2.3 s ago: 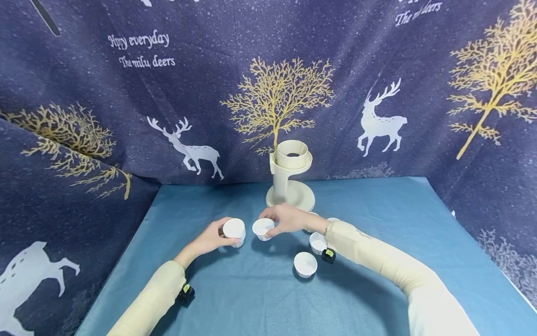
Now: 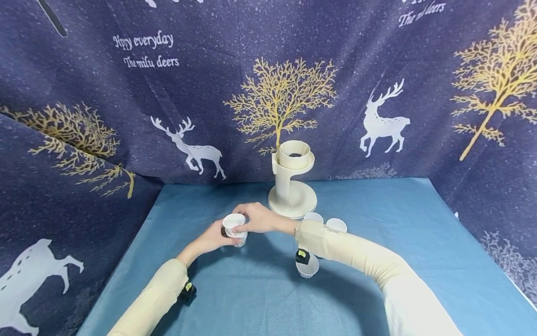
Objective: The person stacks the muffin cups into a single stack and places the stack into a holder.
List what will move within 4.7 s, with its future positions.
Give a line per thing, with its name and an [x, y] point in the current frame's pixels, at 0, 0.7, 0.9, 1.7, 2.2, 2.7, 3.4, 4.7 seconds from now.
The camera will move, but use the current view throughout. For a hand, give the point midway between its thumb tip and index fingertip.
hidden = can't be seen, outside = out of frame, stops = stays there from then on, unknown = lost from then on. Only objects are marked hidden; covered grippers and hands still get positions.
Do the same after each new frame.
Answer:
right hand: [231, 225] [236, 230] [237, 225] [251, 222] [268, 217] [284, 221] [293, 247] [305, 267]

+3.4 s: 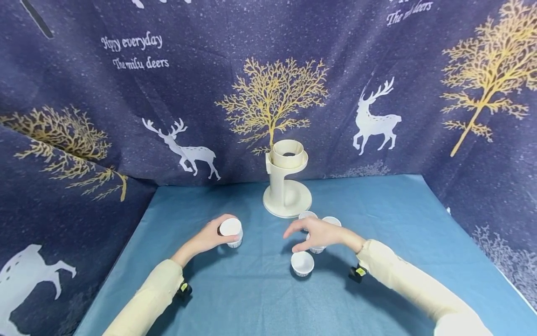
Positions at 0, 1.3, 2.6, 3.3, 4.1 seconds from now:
white muffin cup: [302, 264] [302, 264] [287, 248] [279, 245] [277, 247]
right hand: [288, 246] [300, 266] [285, 251] [277, 248] [277, 252]

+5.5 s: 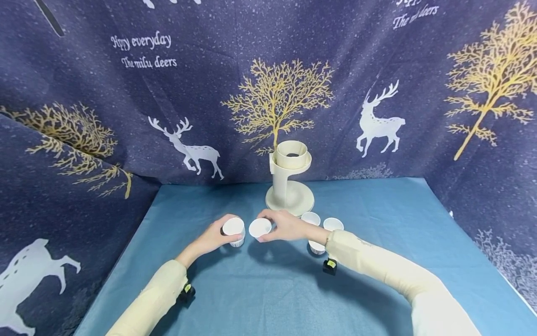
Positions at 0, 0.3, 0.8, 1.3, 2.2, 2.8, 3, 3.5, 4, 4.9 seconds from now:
white muffin cup: [260, 230] [255, 227] [248, 222] [239, 222] [232, 225] stops
right hand: [257, 233] [251, 230] [243, 224] [236, 223] [227, 225] [230, 226] [230, 227] [232, 226] [241, 223] [263, 220]

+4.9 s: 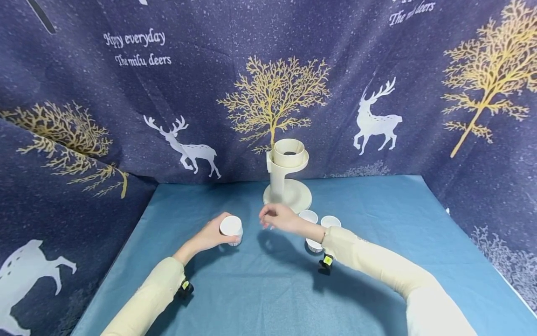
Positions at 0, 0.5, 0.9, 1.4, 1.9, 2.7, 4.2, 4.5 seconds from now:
white muffin cup: [308, 218] [308, 218] [308, 218] [308, 218] [308, 220] [306, 220] [290, 220] [286, 222]
right hand: [260, 219] [271, 213] [282, 211] [297, 213] [304, 217] [304, 218] [287, 222] [282, 225]

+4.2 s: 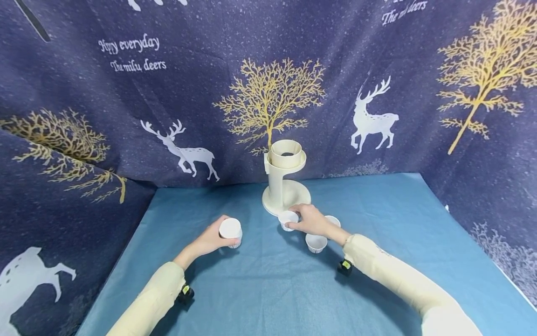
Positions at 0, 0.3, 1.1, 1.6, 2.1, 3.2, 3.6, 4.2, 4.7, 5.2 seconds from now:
white muffin cup: [289, 220] [284, 222] [279, 224] [274, 224] [264, 221] [228, 217] [225, 220] [228, 228] stops
right hand: [286, 223] [281, 226] [277, 227] [272, 227] [261, 224] [224, 218] [221, 220] [224, 230] [232, 224] [266, 216]

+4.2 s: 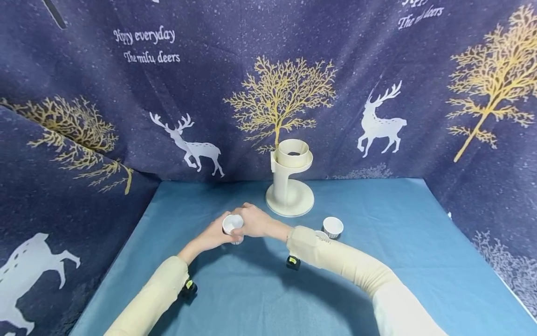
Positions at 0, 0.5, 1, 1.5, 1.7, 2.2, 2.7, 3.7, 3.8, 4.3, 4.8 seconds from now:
white muffin cup: [332, 228] [332, 228] [332, 228] [332, 228] [332, 228] [332, 228] [332, 228] [334, 227] [333, 226] [331, 222] [319, 214]
right hand: [229, 227] [237, 221] [272, 214] [301, 205] [306, 204] [316, 206] [325, 218] [333, 229] [332, 228] [328, 223] [316, 214]

